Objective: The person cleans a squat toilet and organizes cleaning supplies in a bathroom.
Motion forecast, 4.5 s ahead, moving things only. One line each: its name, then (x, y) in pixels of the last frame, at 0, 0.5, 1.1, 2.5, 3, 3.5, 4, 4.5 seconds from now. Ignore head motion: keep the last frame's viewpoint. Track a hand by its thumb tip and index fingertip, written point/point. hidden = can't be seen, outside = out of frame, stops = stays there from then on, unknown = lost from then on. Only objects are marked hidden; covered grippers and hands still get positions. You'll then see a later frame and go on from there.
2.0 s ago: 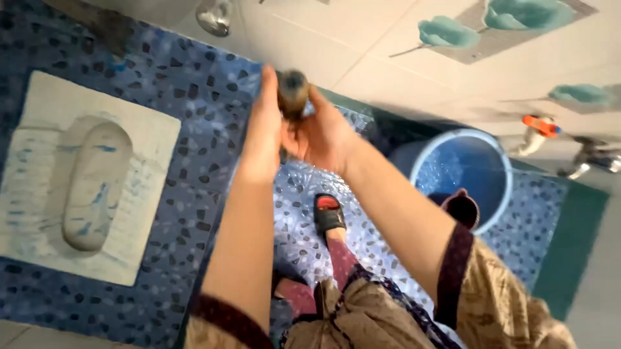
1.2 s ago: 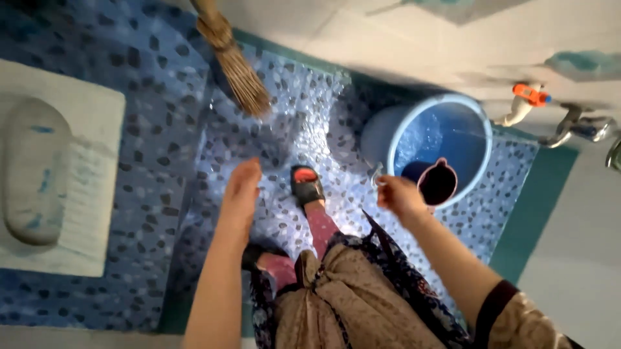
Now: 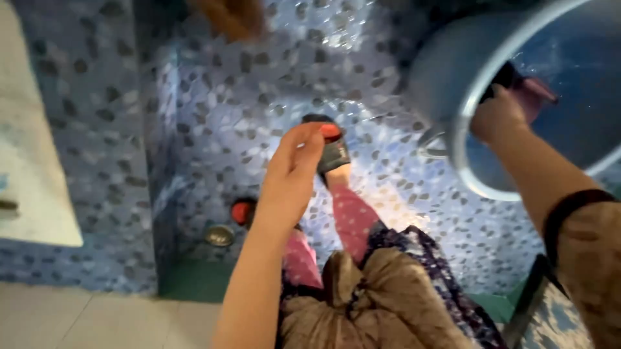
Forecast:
purple plastic mug: (519, 95) outside (201, 196) hidden outside hidden (70, 230) (480, 128)
left hand: (318, 140)/(321, 131) (203, 175)/(243, 223) (46, 283)/(116, 304) outside outside outside outside (17, 305)/(114, 340)
right hand: (483, 126)/(484, 124) (620, 175)/outside (280, 181)/(275, 154) unknown

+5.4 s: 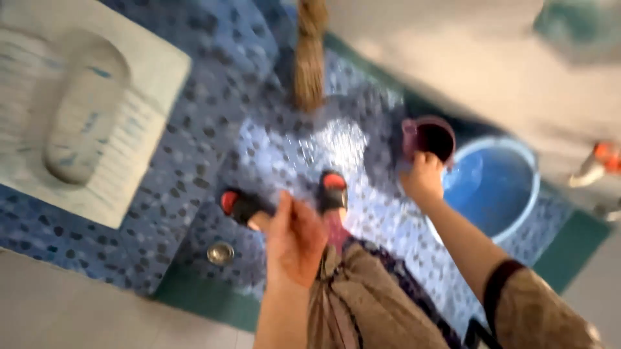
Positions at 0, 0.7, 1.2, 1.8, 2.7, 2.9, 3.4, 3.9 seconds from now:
straw broom: (310, 34) (338, 24) (370, 88) (241, 148) (202, 272) (198, 243) (53, 188) (18, 143)
left hand: (271, 197)/(303, 206) (186, 238)/(221, 268) (171, 248)/(205, 283) (135, 298)/(164, 326) (88, 329)/outside (70, 343)/outside outside outside
right hand: (404, 174)/(417, 152) outside (467, 167)/(479, 138) (290, 207)/(293, 186) (280, 281)/(283, 252) (241, 239)/(238, 225) (81, 187)/(82, 161) (31, 149)/(39, 122)

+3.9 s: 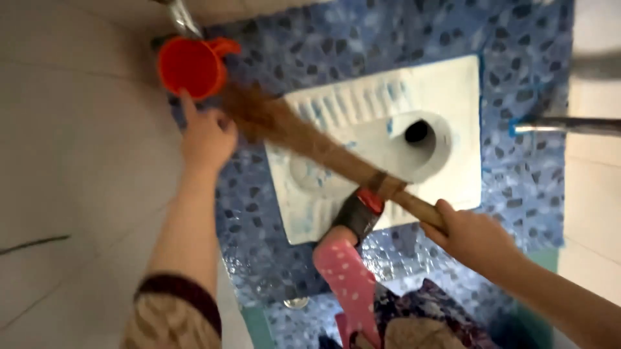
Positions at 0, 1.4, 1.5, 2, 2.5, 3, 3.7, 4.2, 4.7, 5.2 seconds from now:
straw broom: (354, 167) (484, 162) (423, 148) (455, 167) (380, 199) (261, 250) (425, 142) (523, 201) (508, 270) (475, 299)
orange plastic mug: (192, 68) (193, 76) (182, 60) (187, 59) stops
left hand: (230, 121)/(224, 118) (241, 121)/(214, 110) (231, 109)/(202, 87) (268, 197)/(243, 176) (267, 285)/(232, 264) (243, 338)/(210, 317) (297, 291)/(271, 266) (312, 284)/(287, 254) (323, 333)/(298, 306) (344, 339)/(317, 309)
right hand: (417, 229)/(436, 214) (484, 234)/(477, 251) (458, 234)/(468, 240) (520, 260)/(536, 256) unknown

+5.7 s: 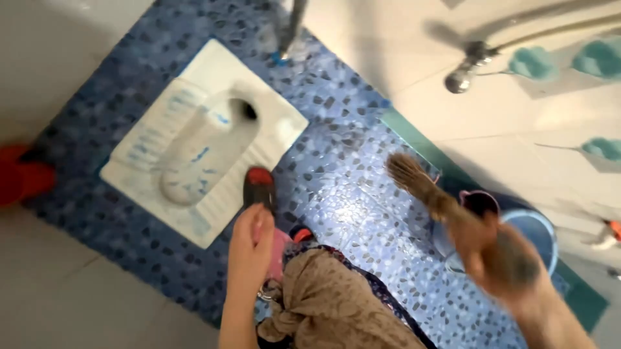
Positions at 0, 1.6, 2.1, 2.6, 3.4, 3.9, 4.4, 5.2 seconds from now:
straw broom: (444, 208) (375, 120) stops
toilet brush with grey handle and blue head: outside outside (144, 85) (182, 118) (138, 138) (110, 179) (102, 196) (106, 246)
left hand: (269, 220)/(259, 207) (166, 131)/(163, 129) (185, 193)/(179, 185) (251, 260)/(241, 251) (196, 239)/(184, 235) (172, 249)/(162, 246) (170, 252)/(157, 250) (162, 254)/(147, 253)

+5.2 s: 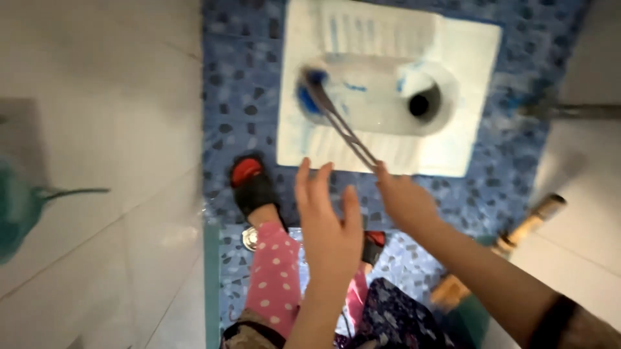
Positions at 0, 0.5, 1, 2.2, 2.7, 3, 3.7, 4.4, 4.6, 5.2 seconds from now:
toilet brush with grey handle and blue head: (340, 124) (321, 104) (319, 215) (363, 132) (341, 184) (347, 175) (380, 190) (429, 215) (465, 179) (468, 212)
left hand: (349, 186)/(329, 163) (338, 190)/(318, 169) (296, 185)/(275, 165) (309, 195)/(288, 176) (311, 192)/(288, 173) (315, 194)/(294, 174) (335, 188)/(314, 168) (365, 183)/(346, 161) (369, 187)/(352, 164) (376, 187)/(359, 164)
right hand: (378, 180)/(377, 153) (360, 166)/(360, 138) (364, 269)/(357, 231) (379, 163)/(377, 157) (383, 256)/(370, 216) (377, 247)/(370, 211) (379, 270)/(382, 230) (416, 291)/(417, 258) (413, 257)/(426, 230) (421, 274)/(437, 253)

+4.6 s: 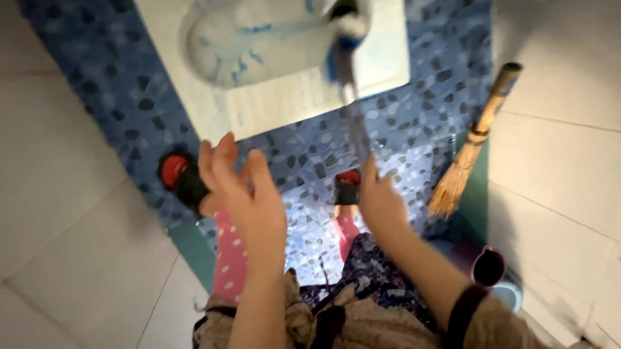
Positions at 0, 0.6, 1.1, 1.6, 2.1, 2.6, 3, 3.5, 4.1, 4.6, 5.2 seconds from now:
toilet brush with grey handle and blue head: (352, 107) (380, 141) (389, 95) (385, 35) outside (393, 3) (370, 46) (358, 15) (340, 5) (308, 14) (311, 26)
left hand: (255, 153)/(230, 134) (262, 150)/(237, 132) (261, 150)/(236, 130) (256, 150)/(228, 132) (246, 147)/(217, 129) (253, 155)/(225, 137) (252, 151)/(224, 134) (245, 153)/(216, 135) (245, 148)/(217, 129) (248, 145)/(218, 126) (238, 145)/(209, 126)
right hand: (372, 196)/(377, 165) (390, 208)/(402, 183) (413, 157)/(417, 130) (449, 86)/(432, 53) (473, 22)/outside (475, 49)/(468, 26) (423, 94)/(419, 85) (383, 87)/(387, 62) (369, 78)/(374, 56) (350, 87)/(354, 65) (348, 89)/(350, 67)

